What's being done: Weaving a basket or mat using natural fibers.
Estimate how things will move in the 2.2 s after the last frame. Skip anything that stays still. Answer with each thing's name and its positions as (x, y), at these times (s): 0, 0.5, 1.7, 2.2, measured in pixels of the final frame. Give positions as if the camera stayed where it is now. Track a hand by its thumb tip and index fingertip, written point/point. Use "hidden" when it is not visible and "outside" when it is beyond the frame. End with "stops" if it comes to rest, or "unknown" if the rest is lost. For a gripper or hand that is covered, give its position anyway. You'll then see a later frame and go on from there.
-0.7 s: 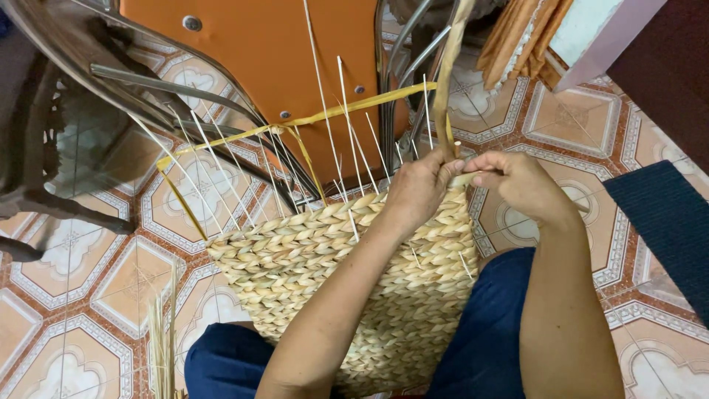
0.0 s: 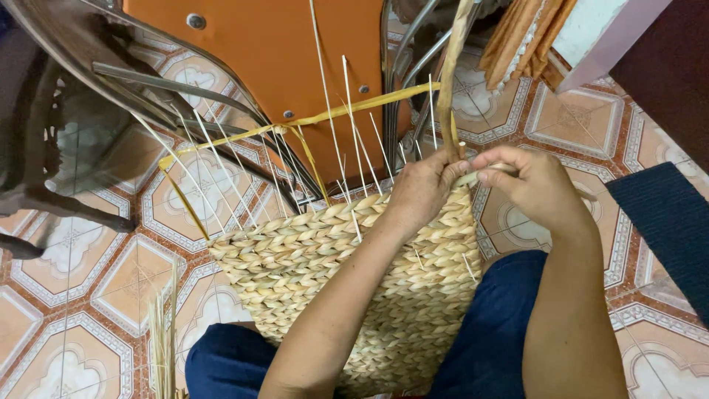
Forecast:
long tan fiber strand: (449, 72) (496, 84) (590, 207) (231, 121)
short pale fiber strand: (504, 168) hidden (456, 198) (443, 234)
left hand: (467, 164)/(460, 163) (465, 168)/(464, 147) (444, 193)/(443, 176) (437, 189)/(445, 178)
right hand: (482, 176)/(473, 163) (469, 169)/(473, 159) (471, 184)/(460, 159) (447, 169)/(447, 159)

